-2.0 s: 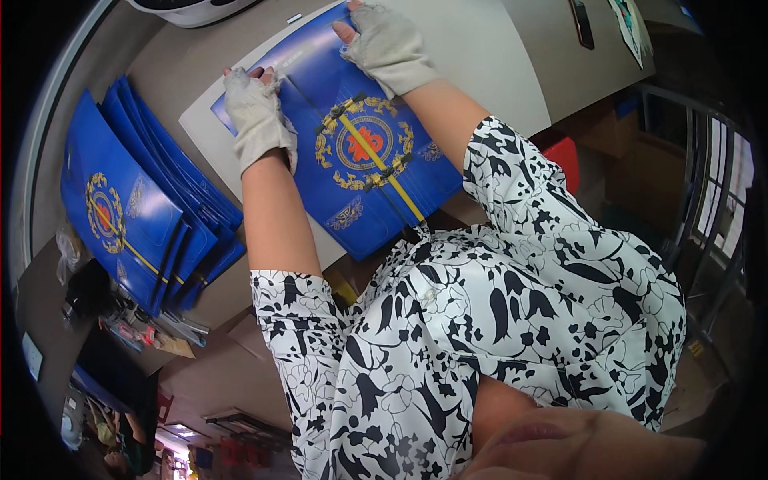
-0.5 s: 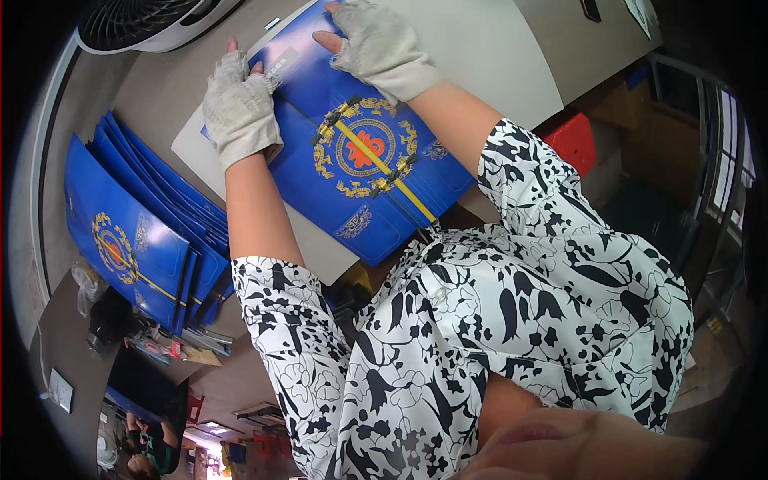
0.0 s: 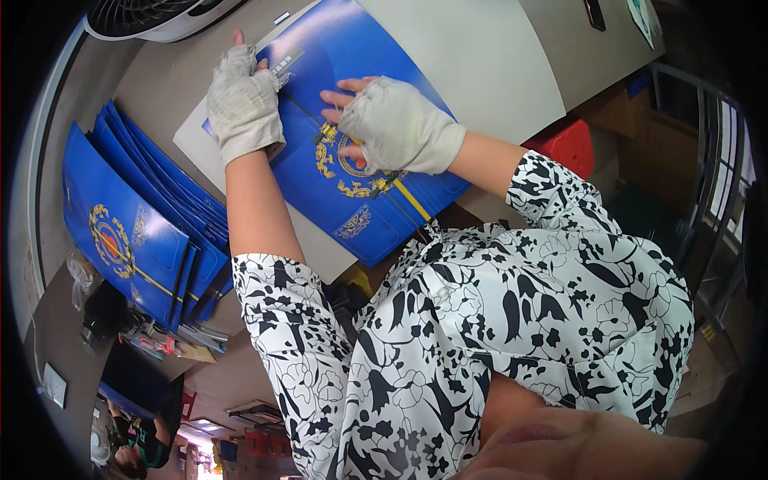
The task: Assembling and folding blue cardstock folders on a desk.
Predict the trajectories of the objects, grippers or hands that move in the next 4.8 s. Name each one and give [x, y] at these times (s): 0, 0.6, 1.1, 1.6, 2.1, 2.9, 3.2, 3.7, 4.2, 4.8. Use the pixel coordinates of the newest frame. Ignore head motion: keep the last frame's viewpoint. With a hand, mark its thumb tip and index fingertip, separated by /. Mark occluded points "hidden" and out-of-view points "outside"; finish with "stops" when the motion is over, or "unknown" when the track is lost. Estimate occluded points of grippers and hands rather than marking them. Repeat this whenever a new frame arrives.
blue cardstock folder with gold emblem: [338, 130] [338, 128] [333, 129] [329, 129] [327, 129] [342, 131] [343, 130] [343, 130] [343, 131] [309, 142]
left hand: [262, 62]/[239, 34] [261, 67]/[236, 39] [314, 122]/[302, 86] [359, 156]/[323, 127] [349, 161]/[309, 137] [374, 167]/[336, 142] [379, 168]/[342, 141] [374, 168]/[337, 142] [373, 166]/[337, 140] [328, 166]/[292, 146]

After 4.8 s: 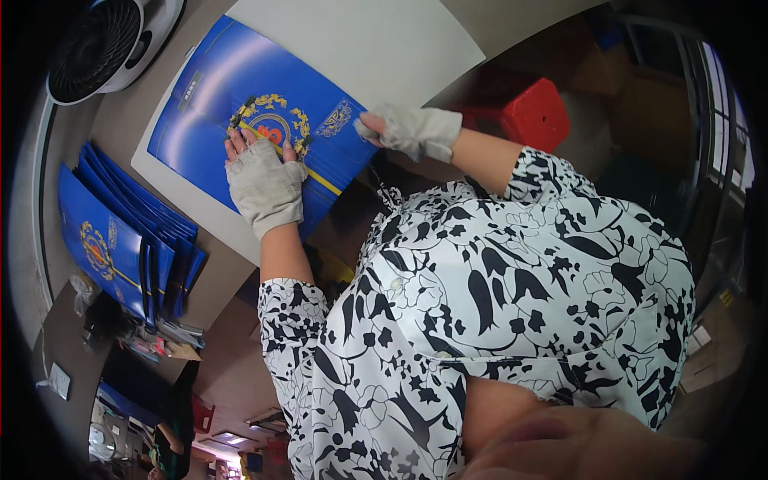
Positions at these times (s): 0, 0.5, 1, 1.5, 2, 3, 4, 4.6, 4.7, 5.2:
blue cardstock folder with gold emblem: [254, 122] [234, 131] [117, 289] [110, 240] stops
cardstock folder sheet, white inside and blue outside: [360, 54] [360, 54] [360, 54] [360, 54] [360, 54] [293, 74] [325, 73] [321, 72] [319, 73] [313, 71]
left hand: [283, 144]/[243, 130] [329, 179]/[301, 143] [187, 338]/[196, 350] [161, 274]/[135, 257] [205, 236]/[173, 241] [229, 176]/[197, 171] [274, 103]/[248, 89] [267, 105]/[242, 94] [266, 105]/[242, 95] [262, 108]/[235, 96]
right hand: [352, 118]/[381, 141] [406, 77]/[413, 95] [345, 50]/[345, 20] [370, 61]/[364, 30] [369, 66]/[363, 36] [343, 58]/[339, 28] [317, 98]/[332, 88] [315, 93]/[321, 104] [313, 94]/[320, 100] [312, 119]/[318, 113]

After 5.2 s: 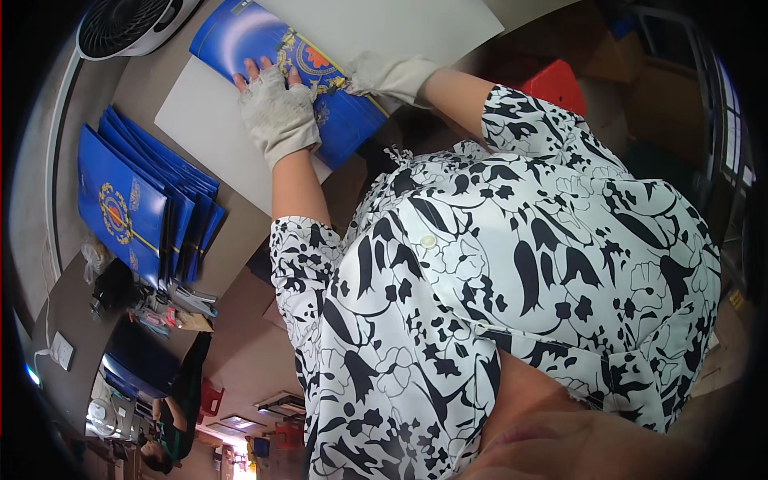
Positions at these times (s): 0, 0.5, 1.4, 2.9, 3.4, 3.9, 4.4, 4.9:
left hand: [293, 72]/[265, 59] [362, 134]/[335, 101] unknown
right hand: [343, 88]/[348, 84] [344, 87]/[345, 80] [349, 86]/[347, 82] [355, 67]/[358, 54] [357, 52]/[358, 42] [359, 53]/[360, 43] [331, 90]/[318, 56] [342, 82]/[337, 47]

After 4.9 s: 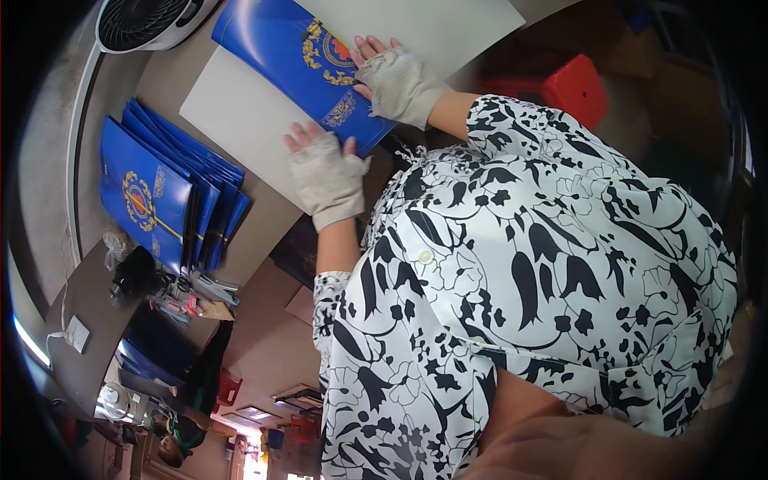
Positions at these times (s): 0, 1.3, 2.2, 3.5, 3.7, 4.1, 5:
cardstock folder sheet, white inside and blue outside: [366, 34] [396, 69] [384, 44] [364, 48] [351, 46] [330, 71] [351, 58]
left hand: [346, 141]/[310, 123] [220, 54]/[177, 71] [329, 121]/[285, 116] [315, 123]/[270, 136] [296, 110]/[260, 121] [255, 144]/[267, 148] [364, 156]/[329, 119]
right hand: [361, 87]/[355, 52] [387, 130]/[383, 89] [373, 96]/[372, 58] [351, 104]/[345, 68] [345, 107]/[337, 69] [421, 24]/outside [461, 11]/[463, 0]

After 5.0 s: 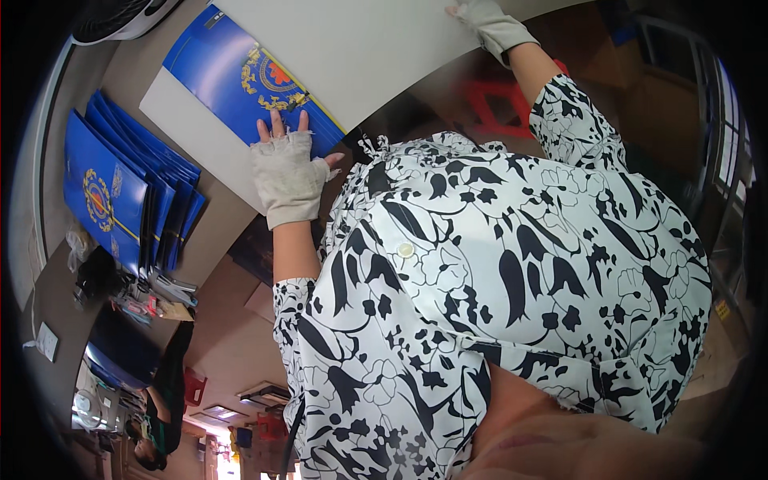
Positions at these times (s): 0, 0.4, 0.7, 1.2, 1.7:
cardstock folder sheet, white inside and blue outside: [330, 50] [328, 47] [327, 45] [320, 50] [278, 84]
left hand: [335, 154]/[302, 113] [331, 144]/[303, 109] [332, 141]/[302, 107] [308, 148]/[278, 123] [225, 207]/[225, 199]

